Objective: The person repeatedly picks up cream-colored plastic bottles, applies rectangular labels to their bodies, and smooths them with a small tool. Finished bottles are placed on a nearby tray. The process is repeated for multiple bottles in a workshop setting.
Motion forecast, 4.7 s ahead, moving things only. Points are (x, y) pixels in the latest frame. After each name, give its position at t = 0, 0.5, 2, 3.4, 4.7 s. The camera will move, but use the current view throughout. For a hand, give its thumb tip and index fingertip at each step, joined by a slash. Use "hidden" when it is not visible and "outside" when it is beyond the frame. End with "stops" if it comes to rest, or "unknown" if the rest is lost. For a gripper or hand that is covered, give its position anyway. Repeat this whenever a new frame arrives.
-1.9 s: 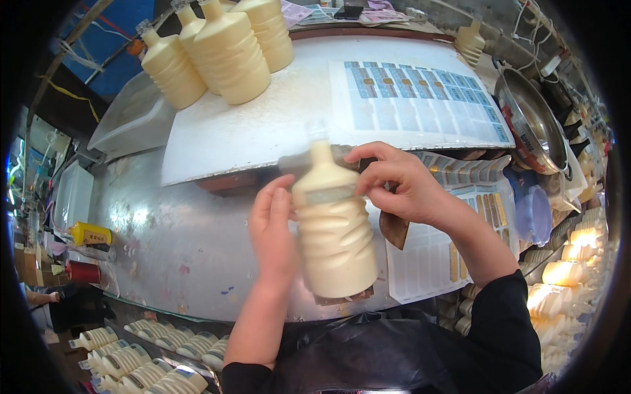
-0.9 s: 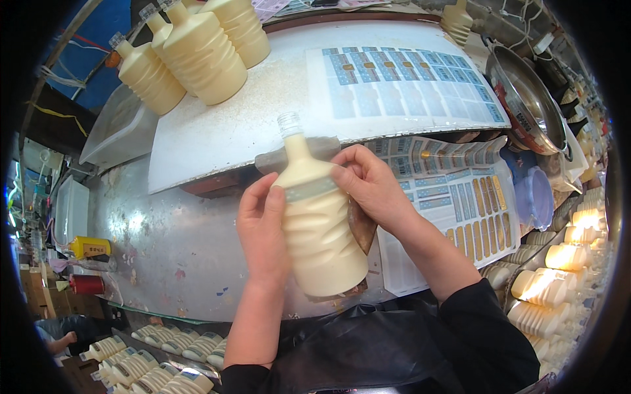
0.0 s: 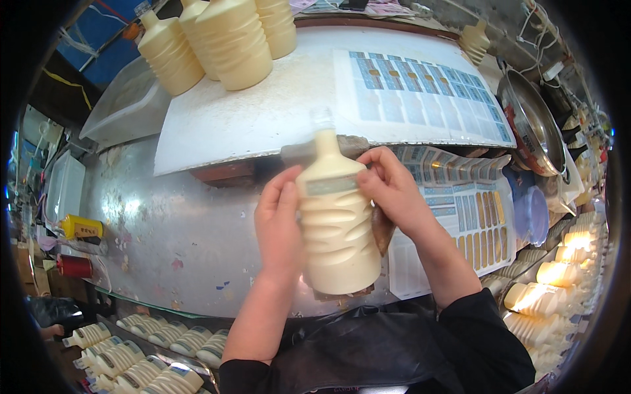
brown flat scraper: (383, 229) (383, 229) (385, 246) (370, 233) (386, 251)
left hand: (291, 183)/(295, 169) (303, 185)/(300, 171) (322, 219)/(297, 184) (298, 184)/(296, 173) (340, 227)/(294, 187)
right hand: (356, 174)/(357, 165) (356, 173)/(357, 168) (367, 192)/(353, 177) (347, 177)/(351, 171) (375, 198)/(361, 176)

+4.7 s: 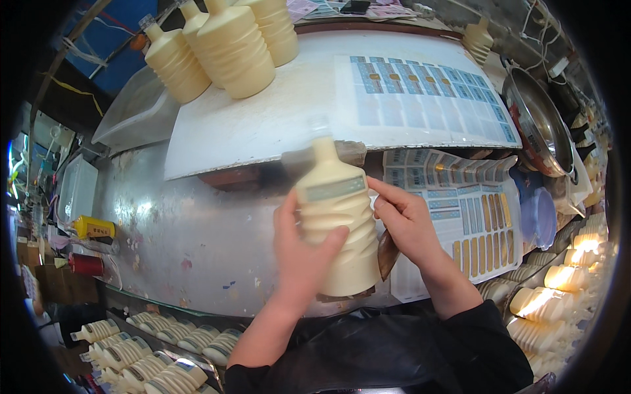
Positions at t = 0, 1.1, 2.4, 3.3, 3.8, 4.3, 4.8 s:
brown flat scraper: (386, 254) (384, 229) (379, 235) (360, 150) (355, 144) (314, 140) (326, 146)
left hand: (341, 230)/(297, 191) (295, 185)/(301, 176) (301, 190)/(300, 179) (309, 193)/(304, 178) (341, 217)/(306, 177) (357, 216)/(311, 178) (349, 208)/(307, 177)
right hand: (376, 201)/(363, 180) (361, 173)/(354, 169) (355, 180)/(348, 174) (366, 148)/(369, 123) (362, 143)/(363, 115) (325, 156)/(320, 122) (336, 157)/(335, 125)

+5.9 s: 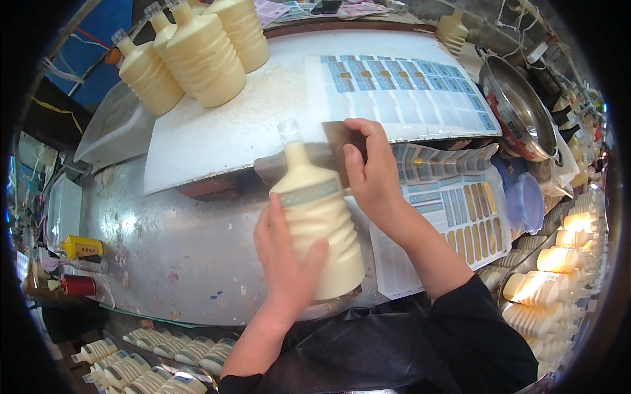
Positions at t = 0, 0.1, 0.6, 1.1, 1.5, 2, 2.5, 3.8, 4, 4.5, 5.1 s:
cream plastic bottle: (318, 229) (317, 228) (344, 278) (318, 227) (308, 226) (310, 228) (312, 219) stops
brown flat scraper: (341, 144) (342, 140) (342, 141) (341, 142) (431, 149) (443, 164) (449, 192) (366, 301) stops
narrow blue-grey label strip: (310, 193) (309, 192) (309, 191) (310, 190) (294, 193) (294, 194) (303, 179) stops
blue barcode label: (436, 83) (436, 83) (436, 83) (436, 83) (436, 83) (436, 103) (439, 144) (327, 271) stops
left hand: (321, 244)/(273, 196) (321, 244)/(272, 197) (340, 235)/(291, 191) (311, 240)/(270, 192) (315, 262)/(266, 222) (316, 264)/(266, 224) (314, 277)/(277, 245) (317, 270)/(281, 239) stops
right hand: (350, 145)/(351, 121) (348, 143)/(348, 118) (267, 163)/(276, 157) (347, 154)/(351, 123) (438, 114)/(432, 115) (445, 129)/(441, 125) (445, 157)/(441, 151) (340, 268)/(357, 228) (340, 268)/(357, 228) (341, 265)/(356, 228) (340, 270)/(354, 228)

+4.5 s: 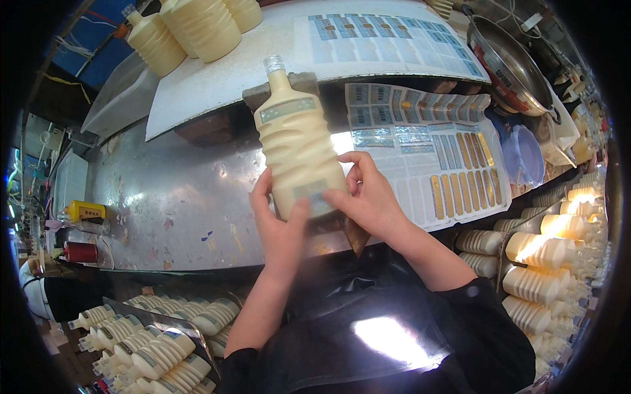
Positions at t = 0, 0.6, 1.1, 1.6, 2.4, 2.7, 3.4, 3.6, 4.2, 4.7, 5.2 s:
brown flat scraper: (356, 235) (357, 237) (357, 236) (343, 168) (344, 173) (347, 164) (295, 213) (320, 207) (332, 202) (323, 166) (304, 102)
narrow blue-grey label strip: (288, 109) (286, 109) (287, 109) (288, 109) (290, 108) (291, 108) (291, 108) (291, 108) (291, 108) (294, 112) (279, 119)
left hand: (303, 200)/(269, 171) (300, 202)/(268, 172) (302, 202)/(269, 170) (312, 205)/(269, 171) (300, 188)/(265, 166) (294, 189)/(269, 168) (267, 195)/(277, 180) (269, 197)/(277, 181) (306, 188)/(269, 170) (295, 183)/(265, 168) (276, 119)/(259, 111)
right hand: (326, 195)/(342, 162) (325, 199)/(341, 162) (325, 199)/(342, 161) (346, 171)/(341, 154) (345, 181)/(352, 155) (350, 182)/(346, 163) (317, 243)/(300, 230) (322, 219)/(316, 205) (337, 194)/(345, 177) (338, 170)/(332, 149) (312, 96)/(318, 82)

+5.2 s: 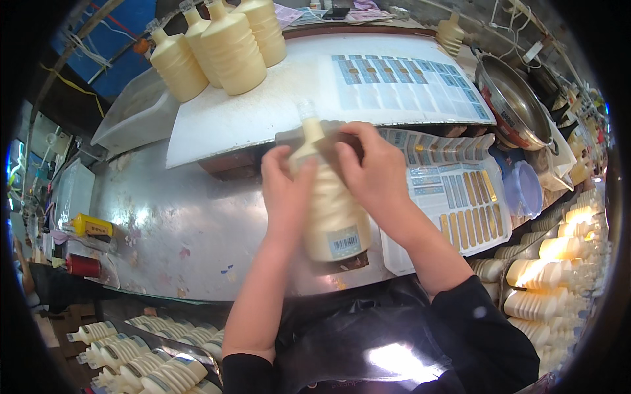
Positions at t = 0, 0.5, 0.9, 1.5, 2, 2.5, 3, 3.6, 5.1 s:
cream plastic bottle: (327, 197) (325, 201) (327, 231) outside outside outside hidden hidden hidden
cream plastic bottle: (234, 52) (234, 52) (234, 52) (234, 52) (234, 52) (234, 52) (234, 52) (235, 51) (327, 203)
brown flat scraper: (337, 150) (329, 178) (338, 234) (247, 174) (205, 183) (255, 143) (288, 165) (352, 199) (380, 236)
narrow blue-grey label strip: (308, 162) (323, 165) (332, 211) outside outside outside hidden hidden hidden
blue barcode label: (344, 242) (348, 248) (360, 267) hidden hidden hidden hidden hidden hidden
left hand: (306, 161)/(287, 151) (284, 156)/(299, 153) (319, 176)/(306, 169) outside outside outside unknown
right hand: (346, 145)/(350, 130) (351, 188)/(346, 175) (351, 239)/(342, 233) (238, 153)/(227, 139) (181, 170)/(178, 166) (238, 130)/(235, 125) (287, 145)/(276, 144) (348, 182)/(335, 185) (357, 191)/(353, 176)

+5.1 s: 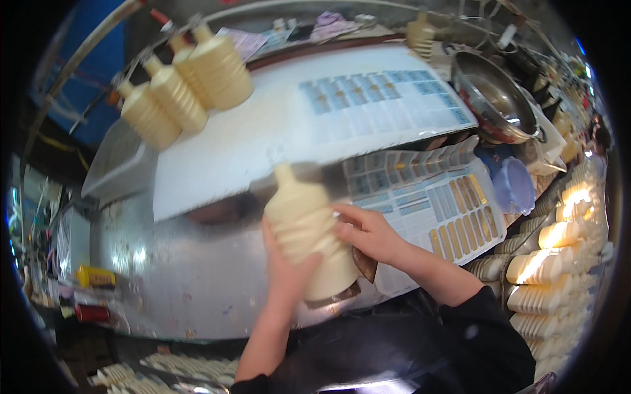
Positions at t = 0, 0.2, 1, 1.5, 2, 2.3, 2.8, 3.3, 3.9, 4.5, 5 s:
brown flat scraper: (365, 264) (395, 226) (405, 256) (405, 299) (405, 304) (404, 307) (404, 314) (363, 263) (348, 237) (354, 233) (349, 236)
narrow blue-grey label strip: hidden hidden (380, 209) (373, 237) (374, 254) (382, 278) (357, 269) (303, 228) (295, 211) stops
left hand: (315, 254)/(265, 214) (306, 258)/(260, 218) (296, 257)/(254, 221) (305, 252)/(261, 217) (296, 262)/(258, 236) (344, 296)/(340, 283) (357, 281)/(358, 274) (283, 231)/(280, 232) (268, 212)/(267, 204) stops
right hand: (335, 226)/(331, 208) (378, 184)/(373, 182) (399, 228)/(393, 211) (396, 269)/(390, 250) (385, 295)/(385, 268) (392, 298)/(388, 285) (378, 276)/(359, 264) (323, 225)/(324, 228) (314, 200)/(323, 201) (320, 195)/(328, 199) (318, 197)/(326, 199)

